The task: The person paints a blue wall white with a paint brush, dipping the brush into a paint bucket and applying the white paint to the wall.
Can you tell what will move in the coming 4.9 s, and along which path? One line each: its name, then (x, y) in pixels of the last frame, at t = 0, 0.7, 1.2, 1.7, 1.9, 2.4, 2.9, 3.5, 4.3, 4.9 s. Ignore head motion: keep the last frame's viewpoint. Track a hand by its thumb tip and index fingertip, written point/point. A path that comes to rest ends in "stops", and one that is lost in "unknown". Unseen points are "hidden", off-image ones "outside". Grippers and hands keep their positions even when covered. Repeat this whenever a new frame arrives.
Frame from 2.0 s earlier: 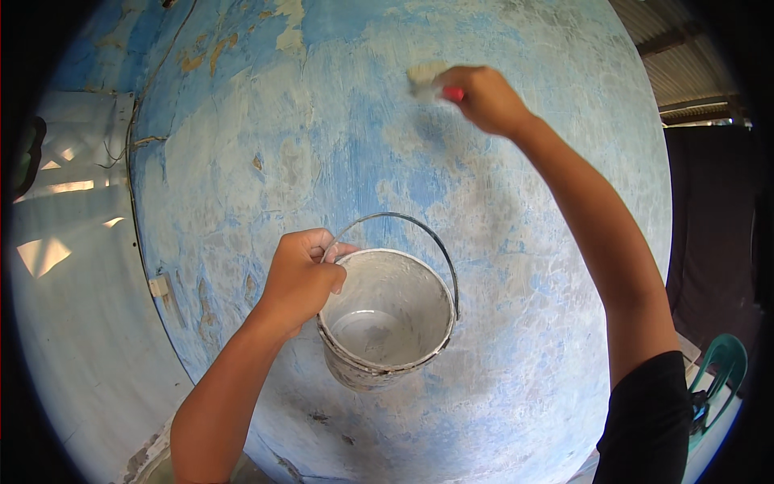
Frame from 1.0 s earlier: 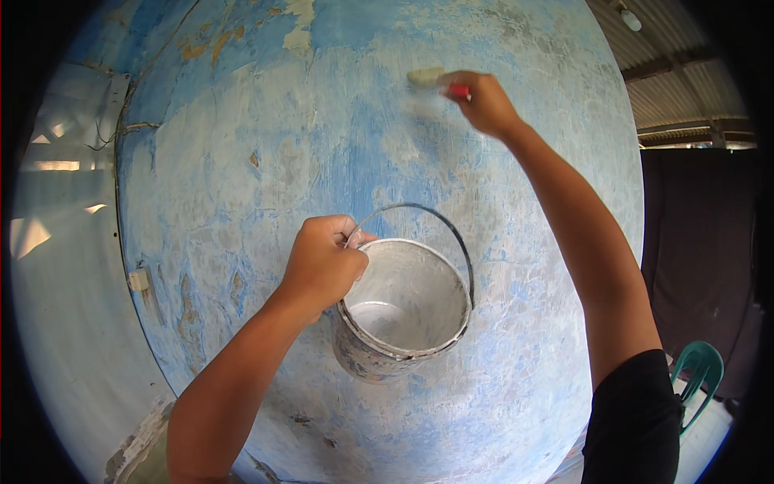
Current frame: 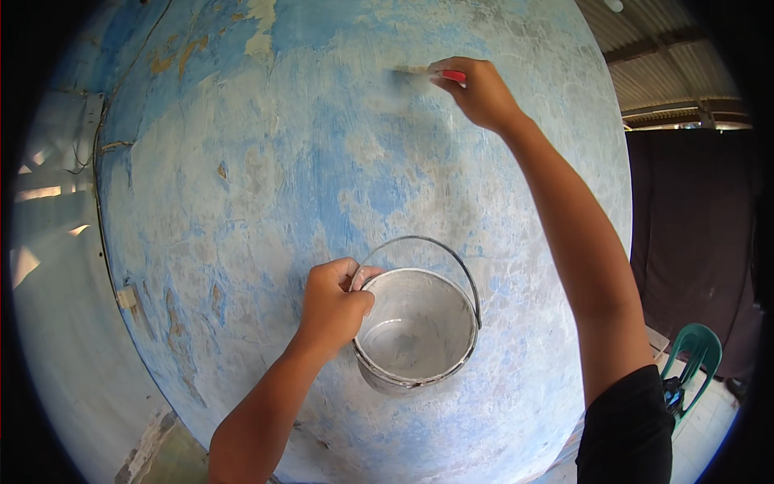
paint-stained white bucket: (415, 329) (457, 418) (488, 466) outside outside (481, 473) (486, 462) (480, 467) (493, 455) (503, 395)
paint brush with red handle tip: (429, 73) (537, 336) (519, 409) (514, 431) (516, 427) (547, 450) (525, 469) (509, 472) (539, 432) (591, 374)
left hand: (359, 306)/(346, 296) (409, 433)/(406, 437) outside/(445, 477) outside outside outside outside outside (459, 470)/(447, 481) (464, 397)/(456, 398)
right hand: (431, 86)/(427, 79) (567, 345)/(557, 340) (559, 410)/(547, 411) (552, 424)/(540, 426) (555, 420)/(543, 422) (577, 439)/(570, 439) (532, 471)/(534, 464) (515, 477)/(514, 468) (568, 420)/(559, 421) (606, 374)/(597, 368)

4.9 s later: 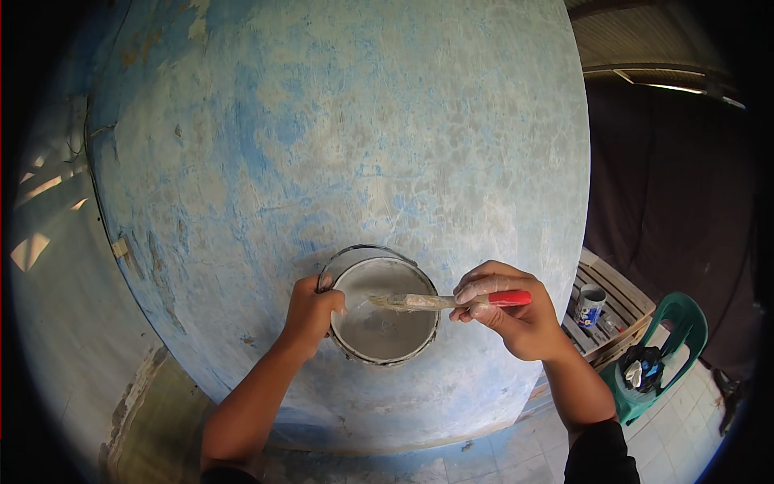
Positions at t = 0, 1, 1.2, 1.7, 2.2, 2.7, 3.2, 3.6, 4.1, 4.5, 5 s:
paint-stained white bucket: (383, 311) (410, 197) (448, 179) (501, 158) (478, 155) (476, 157) (461, 165) (468, 163) (467, 155) (444, 157) (441, 156)
paint brush with red handle tip: (447, 301) (467, 144) (503, 102) (494, 14) (497, 4) (505, 18) (519, 20) (538, 72) (507, 49) (482, 29) (488, 41)
left hand: (341, 304)/(332, 304) (374, 160)/(381, 161) (420, 135)/(415, 137) (469, 116)/(465, 122) (456, 108)/(451, 115) (451, 110)/(446, 116) (431, 121)/(429, 125) (440, 122)/(435, 120) (437, 113)/(434, 113) (416, 115)/(412, 116) (411, 115)/(408, 116)
right hand: (470, 308)/(458, 297) (486, 158)/(482, 145) (521, 117)/(519, 103) (499, 21)/(498, 15) (500, 8)/(500, 3) (508, 19)/(508, 19) (526, 22)/(524, 20) (545, 71)/(542, 72) (511, 40)/(511, 48) (486, 25)/(487, 26) (494, 45)/(493, 42)

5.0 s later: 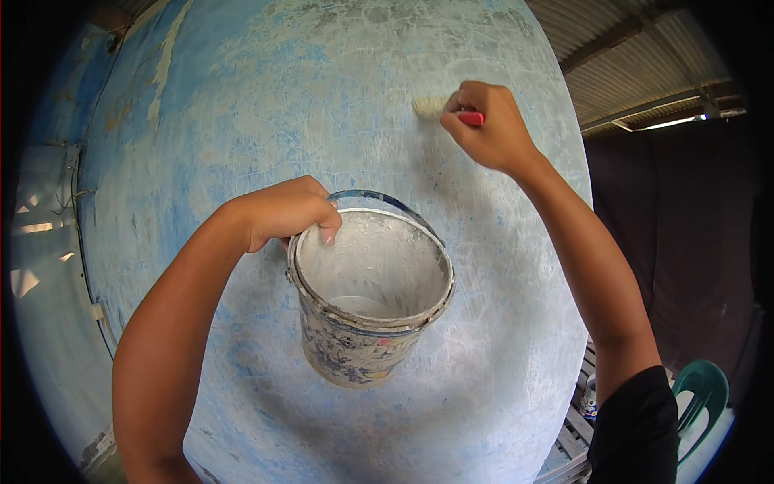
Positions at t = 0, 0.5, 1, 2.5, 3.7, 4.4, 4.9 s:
paint-stained white bucket: (369, 295) (382, 276) (370, 292) (387, 317) (384, 321) (380, 337) (392, 336)
paint brush with red handle tip: (445, 111) (413, 88) (402, 86) (472, 135) (423, 155) (449, 178) (446, 163)
left hand: (328, 241)/(327, 240) (336, 220)/(330, 216) (322, 235)/(321, 235) (346, 267)/(343, 266) (342, 282)/(334, 285) (337, 311)/(324, 306) (343, 312)/(326, 306)
right hand: (452, 117)/(453, 112) (417, 90)/(421, 88) (408, 92)/(412, 90) (479, 142)/(480, 144) (431, 173)/(426, 168) (451, 177)/(458, 180) (453, 172)/(453, 173)

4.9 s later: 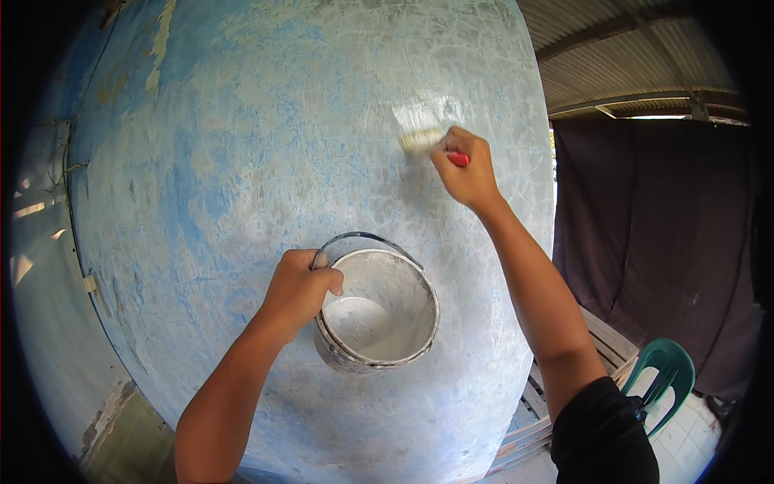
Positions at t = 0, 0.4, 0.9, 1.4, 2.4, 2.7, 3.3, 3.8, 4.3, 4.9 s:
paint-stained white bucket: (376, 310) (374, 312) (371, 312) (371, 313) (395, 343) (407, 380) (386, 417) (392, 424) (395, 423) (407, 425)
paint brush with red handle tip: (432, 146) (393, 103) (407, 105) (428, 137) (466, 212) (464, 279) (436, 419) (417, 430) (416, 436) (446, 415)
left hand: (335, 289)/(320, 285) (329, 292)/(312, 295) (327, 294)/(306, 298) (326, 298)/(306, 302) (355, 347)/(338, 353) (375, 389)/(358, 397) (361, 433)/(351, 442) (368, 442)/(358, 451) (377, 445)/(367, 455) (384, 443)/(372, 450)
right hand: (438, 156)/(438, 156) (400, 107)/(401, 110) (407, 101)/(410, 104) (428, 135)/(431, 141) (470, 212)/(469, 215) (481, 277)/(470, 273) (452, 425)/(443, 413) (426, 437)/(420, 432) (427, 444)/(422, 438) (458, 419)/(454, 416)

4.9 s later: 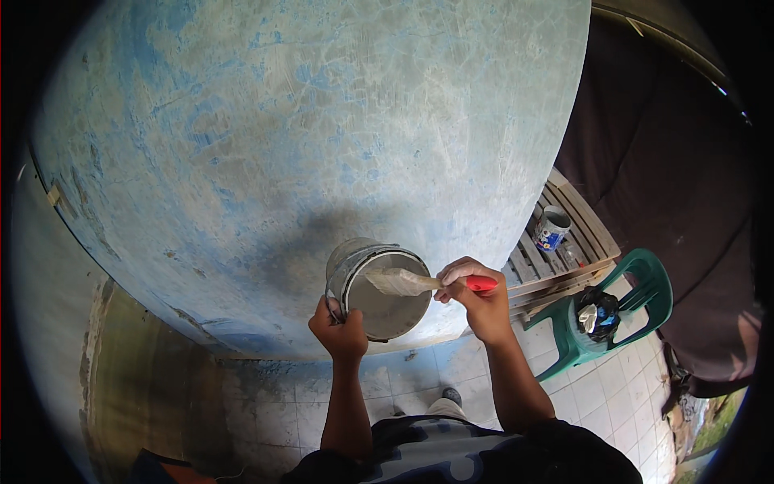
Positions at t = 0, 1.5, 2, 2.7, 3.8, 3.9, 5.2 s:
paint-stained white bucket: (380, 290) (474, 114) (543, 13) (541, 4) stops
paint brush with red handle tip: (429, 283) (593, 61) hidden hidden hidden hidden hidden
left hand: (352, 312)/(337, 321) (429, 78)/(418, 75) outside outside outside outside outside
right hand: (444, 291)/(439, 286) (614, 112)/(613, 86) unknown

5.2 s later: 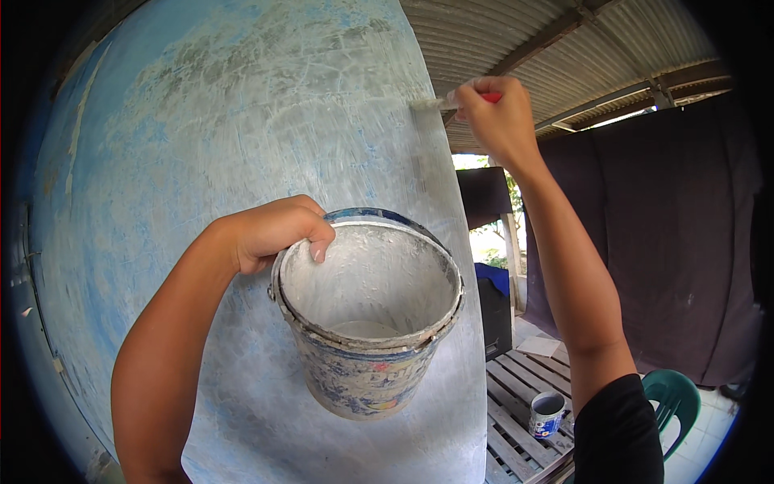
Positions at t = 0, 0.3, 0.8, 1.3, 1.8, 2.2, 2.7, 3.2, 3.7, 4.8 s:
paint-stained white bucket: (365, 318) (372, 316) (371, 316) (363, 317) (381, 316) (395, 317) (387, 322) (390, 319) (388, 321) (409, 329)
paint brush with red handle tip: (453, 103) (445, 74) (447, 67) (438, 92) (436, 76) (458, 42) (463, 43) (480, 84) (482, 122) (442, 32)
left hand: (320, 254)/(319, 252) (326, 254)/(324, 252) (322, 252)/(322, 250) (305, 254)/(315, 253) (318, 256)/(329, 259) (330, 250)/(335, 249) (329, 248)/(328, 243) (322, 248)/(319, 244) (321, 253)/(313, 255) (334, 259)/(341, 247)
right hand: (457, 86)/(457, 90) (457, 77)/(456, 78) (452, 73)/(449, 75) (445, 91)/(438, 91) (445, 74)/(440, 76) (466, 44)/(459, 49) (471, 43)/(463, 51) (491, 66)/(480, 77) (493, 104)/(485, 115) (456, 22)/(450, 38)

